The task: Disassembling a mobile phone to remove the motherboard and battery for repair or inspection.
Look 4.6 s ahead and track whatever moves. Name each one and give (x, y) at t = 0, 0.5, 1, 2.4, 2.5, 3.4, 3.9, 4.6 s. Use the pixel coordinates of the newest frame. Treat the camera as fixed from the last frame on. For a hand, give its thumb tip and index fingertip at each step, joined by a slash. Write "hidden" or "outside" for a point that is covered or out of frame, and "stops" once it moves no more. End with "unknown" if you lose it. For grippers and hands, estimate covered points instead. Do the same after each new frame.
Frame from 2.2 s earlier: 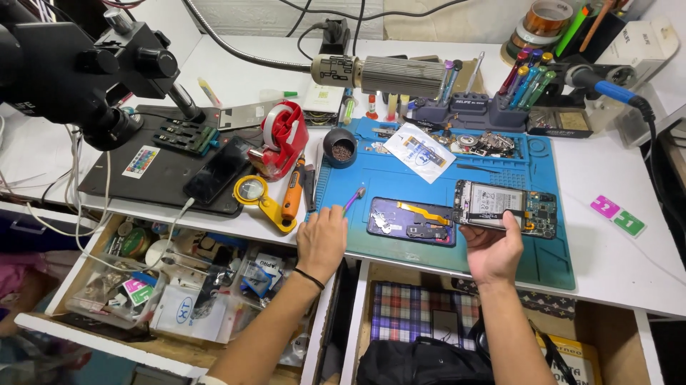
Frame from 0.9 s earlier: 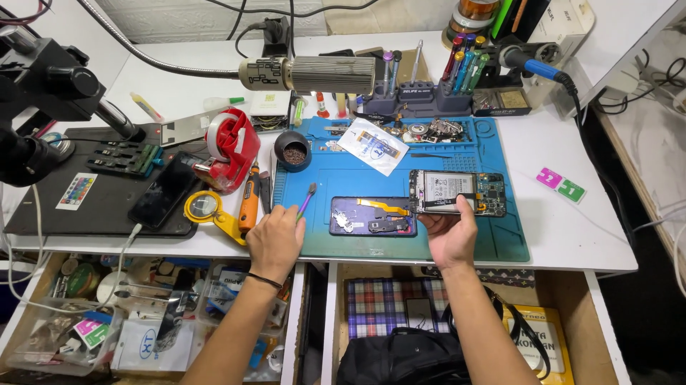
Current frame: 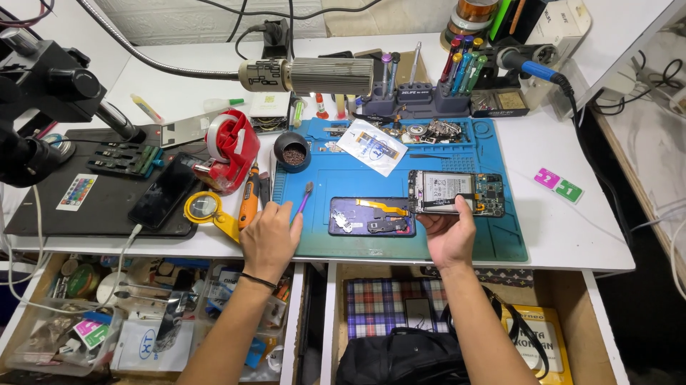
opened phone with exposed battery and motherboard: (457, 194) (454, 193) (437, 180) (451, 187) (452, 187) (459, 188) (446, 191) (424, 202)
yellowish needle-tip squeeze bottle: hidden hidden hidden (531, 159) (529, 154) (525, 133) stops
left hand: (299, 215)/(291, 206) (381, 218)/(364, 236) (527, 164)/(526, 159) (529, 152)/(554, 153) (525, 152)/(551, 151) (533, 154)/(537, 148) (517, 168)/(512, 160) (422, 223)/(417, 216)
right hand: (463, 198)/(441, 191) (462, 195)/(441, 190) (467, 183)/(447, 179) (449, 191)/(434, 190) (447, 190)/(433, 190) (439, 192)/(435, 204) (443, 187)/(434, 187) (426, 205)/(419, 202)

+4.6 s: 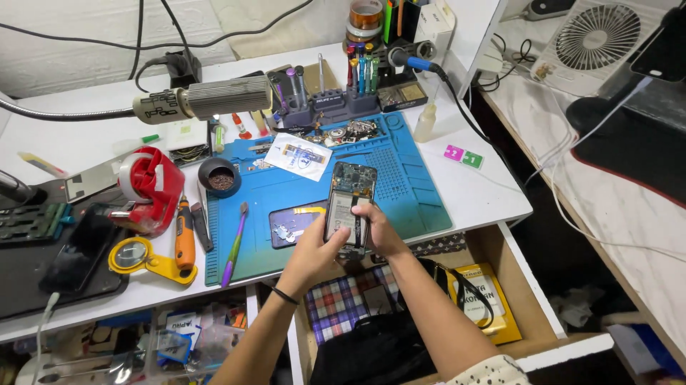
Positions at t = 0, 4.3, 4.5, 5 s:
opened phone with exposed battery and motherboard: (349, 206) (446, 309) (437, 311) (446, 307)
clear white squeeze bottle: hidden hidden (475, 208) (369, 177)
left hand: (350, 226)/(346, 220) (435, 333)/(429, 304) (433, 333)/(425, 329) (433, 331)/(420, 329)
right hand: (352, 208)/(346, 207) (636, 282)/(645, 267) (473, 212)/(476, 185) (369, 187)/(370, 143)

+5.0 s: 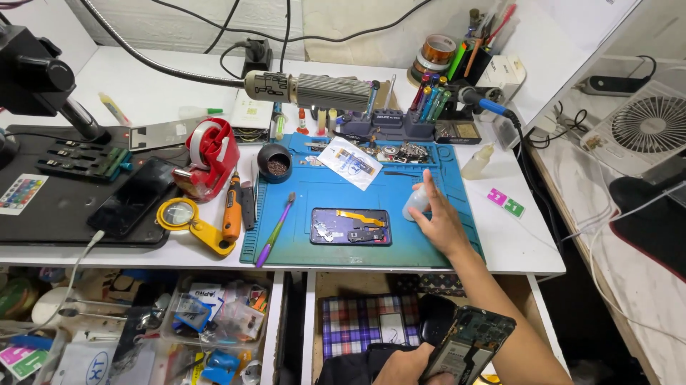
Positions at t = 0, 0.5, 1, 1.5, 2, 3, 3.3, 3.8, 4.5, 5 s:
opened phone with exposed battery and motherboard: (467, 349) (426, 299) (433, 253) (455, 246) (433, 252) (415, 247) (415, 247) (415, 247) (420, 233) (421, 245)
clear white squeeze bottle: (417, 202) (417, 204) (417, 204) (416, 196) (342, 228) (364, 308) (361, 310) (368, 307) (360, 304) (379, 199)
left hand: (451, 370)/(435, 364) (422, 324)/(423, 324) (405, 262)/(409, 275) (420, 212)/(416, 187) (370, 242)/(353, 222) (381, 321)/(367, 291) (380, 325)/(360, 299) (381, 321)/(370, 293) (374, 316)/(363, 292) (387, 209)/(376, 186)
right hand: (411, 212)/(427, 171) (494, 234)/(448, 222) (428, 255)/(406, 244) (462, 243)/(444, 223) (440, 252)/(455, 217) (438, 230)/(425, 263) (436, 232)/(424, 259) (416, 239)/(418, 255) (426, 240)/(418, 236) (426, 247)/(418, 254)

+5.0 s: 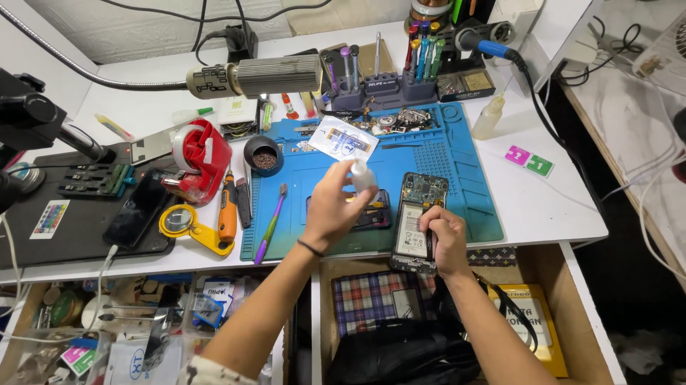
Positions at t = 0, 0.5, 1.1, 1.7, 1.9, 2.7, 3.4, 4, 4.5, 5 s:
opened phone with exposed battery and motherboard: (419, 222) (424, 219) (413, 227) (409, 233) (418, 228) (417, 225) (418, 223) (421, 224) (418, 229) (411, 238)
clear white squeeze bottle: (362, 180) (404, 143) stops
black-handled pry tool: (243, 202) (243, 202) (243, 202) (243, 202) (243, 202) (241, 188) (226, 203) (287, 235) (352, 230) (348, 237)
yellow folding magnifier: (193, 229) (193, 229) (193, 229) (193, 229) (193, 229) (184, 230) (205, 254) (184, 235) stops
left hand: (375, 189)/(361, 165) (410, 156)/(404, 125) (380, 256)/(398, 248) (382, 256)/(392, 261) (303, 223)/(310, 202) (238, 215)/(236, 190) (206, 200)/(214, 198) (299, 239)/(299, 239) (351, 222)/(370, 207) (344, 234)/(361, 222)
right hand: (425, 224)/(417, 232) (434, 223)/(426, 232) (427, 226)/(425, 238) (413, 228)/(417, 193) (432, 220)/(447, 181) (425, 219)/(457, 175) (428, 214)/(464, 173) (432, 216)/(473, 174) (440, 214)/(425, 189) (445, 209)/(393, 206)

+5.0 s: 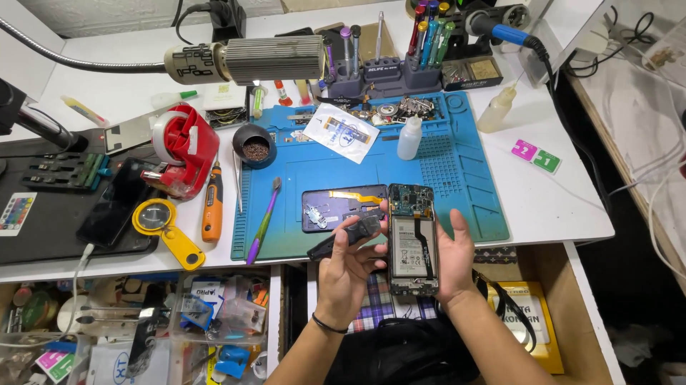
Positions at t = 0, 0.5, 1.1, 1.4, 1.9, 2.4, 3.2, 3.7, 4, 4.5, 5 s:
opened phone with exposed battery and motherboard: (413, 240) (407, 248) (411, 249) (403, 252) (399, 255) (398, 255) (395, 258) (390, 262) stops
black-handled pry tool: (345, 236) (320, 247) (311, 244) (305, 247) (305, 250) (314, 254) (313, 250) (336, 243) (334, 243) (328, 239) (305, 248)
left hand: (340, 233)/(358, 219) (328, 235)/(341, 241) (308, 224)/(320, 254) (295, 226)/(310, 255) (296, 228)/(310, 254) (307, 230)/(319, 254) (314, 226)/(323, 250) (375, 239)/(362, 236) (370, 236)/(366, 234) (363, 234)/(364, 235) (306, 232)/(340, 226)
right hand: (450, 209)/(394, 205) (449, 214)/(401, 191) (444, 215)/(406, 189) (438, 225)/(402, 194) (433, 230)/(398, 199) (426, 235)/(395, 203) (424, 234)/(394, 203) (423, 236)/(388, 204) (422, 237)/(386, 207) (424, 229)/(387, 204) (421, 227)/(381, 207)

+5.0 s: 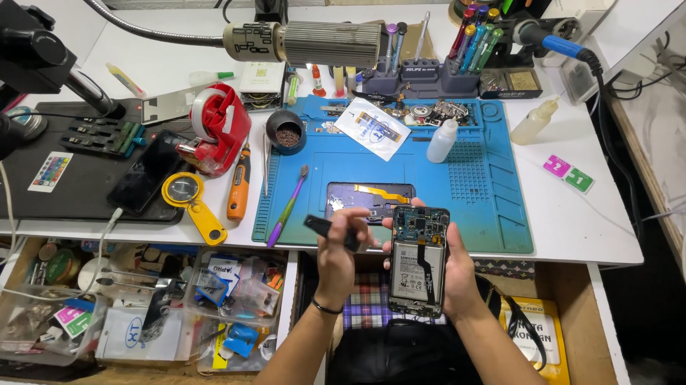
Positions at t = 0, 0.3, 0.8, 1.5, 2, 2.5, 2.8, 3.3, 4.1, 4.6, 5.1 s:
opened phone with exposed battery and motherboard: (418, 260) (420, 262) (418, 263) (416, 265) (414, 266) (414, 267) (427, 254) (496, 224) (491, 223) (441, 199) (400, 231)
black-handled pry tool: (334, 232) (323, 226) (353, 232) (350, 223) (348, 222) (345, 225) (335, 216) (436, 234) (459, 213) stops
left hand: (337, 216)/(369, 215) (326, 210)/(351, 213) (383, 225)/(399, 216) (378, 223)/(388, 218) (390, 232)/(391, 226) (384, 229)/(389, 223) (348, 209)/(363, 211) (425, 239)/(427, 227) (431, 242)/(450, 227) (377, 205)/(392, 187) (378, 168)/(390, 165)
right hand: (452, 224)/(411, 201) (452, 224)/(410, 203) (449, 227)/(407, 205) (445, 229)/(403, 206) (442, 230)/(401, 208) (441, 231)/(399, 212) (463, 216)/(421, 195) (549, 204)/(518, 167) (549, 209)/(524, 174) (547, 217)/(475, 177) (486, 218)/(402, 227)

